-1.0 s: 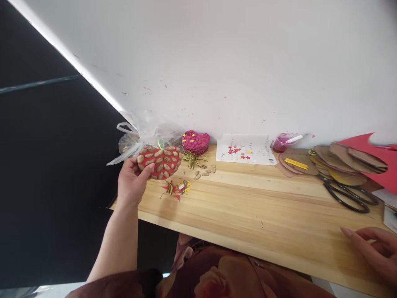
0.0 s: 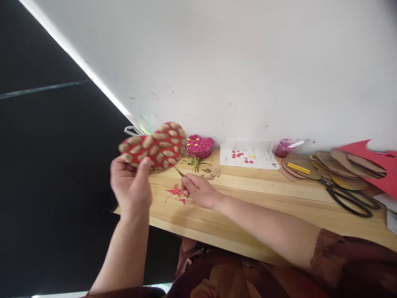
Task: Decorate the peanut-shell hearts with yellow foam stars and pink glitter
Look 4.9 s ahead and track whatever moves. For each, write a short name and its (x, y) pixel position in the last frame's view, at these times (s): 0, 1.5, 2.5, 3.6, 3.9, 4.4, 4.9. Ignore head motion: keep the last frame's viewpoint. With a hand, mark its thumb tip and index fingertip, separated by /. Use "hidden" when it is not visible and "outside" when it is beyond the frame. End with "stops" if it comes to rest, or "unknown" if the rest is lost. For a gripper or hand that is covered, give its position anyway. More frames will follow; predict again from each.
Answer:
red heart covered with peanut shells: (155, 149) (271, 165) (267, 174) (266, 176) (266, 176) (274, 170) (280, 169)
small bunch of yellow-green yarn: (181, 174) hidden (267, 198) stops
pile of red and yellow craft scraps: (177, 194) (177, 194) (177, 194) (176, 188) (174, 188) (172, 188) (170, 188)
left hand: (148, 156)/(135, 156) (220, 203)/(225, 193) (202, 221)/(203, 197) (174, 184)/(172, 174) (183, 184)/(183, 181) (187, 175)/(183, 179) (202, 170)/(207, 168)
right hand: (180, 177)/(181, 191) (285, 165)/(283, 166) (278, 175)/(280, 180) (278, 175)/(280, 180) (278, 176)/(280, 180) (290, 172)/(286, 175) (298, 171)/(294, 173)

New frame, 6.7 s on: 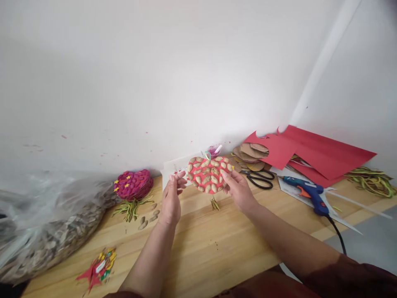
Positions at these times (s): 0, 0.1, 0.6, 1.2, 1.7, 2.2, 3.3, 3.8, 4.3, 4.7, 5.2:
red heart covered with peanut shells: (209, 175) (209, 174) (203, 175) (195, 174) (197, 180) (201, 183) (187, 176) (187, 178) (188, 175) (189, 177) (189, 178)
left hand: (172, 174)/(187, 178) (182, 173)/(192, 174) (211, 189)/(207, 190) (203, 186)/(201, 188) (204, 192)/(201, 194) (205, 194)/(203, 199) (197, 190)/(196, 189) (197, 190)/(193, 191) (196, 189)/(193, 190) (200, 191)/(195, 194) (201, 192)/(196, 196)
right hand: (222, 172)/(222, 178) (222, 172)/(222, 179) (227, 166)/(224, 176) (240, 158)/(238, 172) (222, 170)/(221, 177) (221, 173)/(226, 182) unknown

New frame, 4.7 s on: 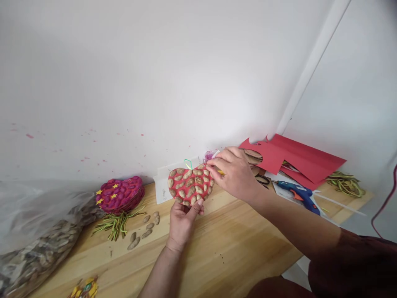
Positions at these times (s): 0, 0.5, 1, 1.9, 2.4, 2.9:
right hand: (210, 167)/(209, 168) (209, 166)/(211, 171) (213, 166)/(212, 171) (212, 166)/(211, 171) (215, 168)/(216, 173) (217, 168)/(218, 172)

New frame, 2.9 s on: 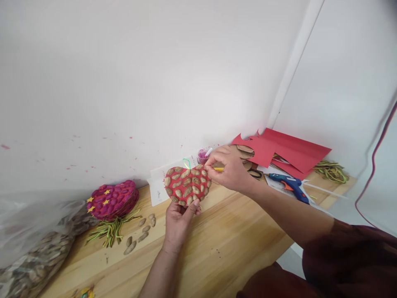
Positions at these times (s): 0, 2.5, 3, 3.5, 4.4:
red heart covered with peanut shells: (187, 184) hidden hidden (174, 183) (177, 183)

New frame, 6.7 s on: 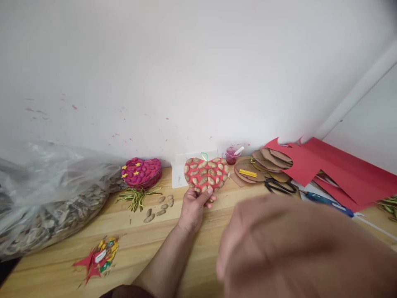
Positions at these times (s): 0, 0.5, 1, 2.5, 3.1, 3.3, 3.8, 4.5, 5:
red heart covered with peanut shells: (206, 174) (206, 173) (189, 168) (216, 162) (219, 164) (218, 164) (220, 165) stops
left hand: (215, 188)/(210, 189) (214, 187)/(208, 187) (190, 175)/(195, 175) (215, 166)/(213, 171) (226, 174)/(217, 173) (224, 174)/(217, 174) (224, 174)/(218, 174) (223, 173)/(218, 174) (222, 171)/(217, 173)

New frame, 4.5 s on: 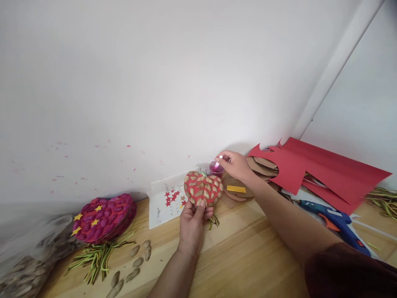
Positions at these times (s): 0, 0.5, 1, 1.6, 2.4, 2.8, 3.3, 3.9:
white brush with pink tip: (218, 163) (218, 164) (215, 155) (206, 164) (207, 164) (206, 164) (206, 167) (203, 168)
right hand: (217, 159)/(216, 162) (217, 162)/(216, 163) (221, 146)/(220, 149) (209, 160)/(207, 160) (211, 159)/(209, 159) (210, 160)/(208, 161) (207, 164)/(205, 164) (205, 167)/(203, 168)

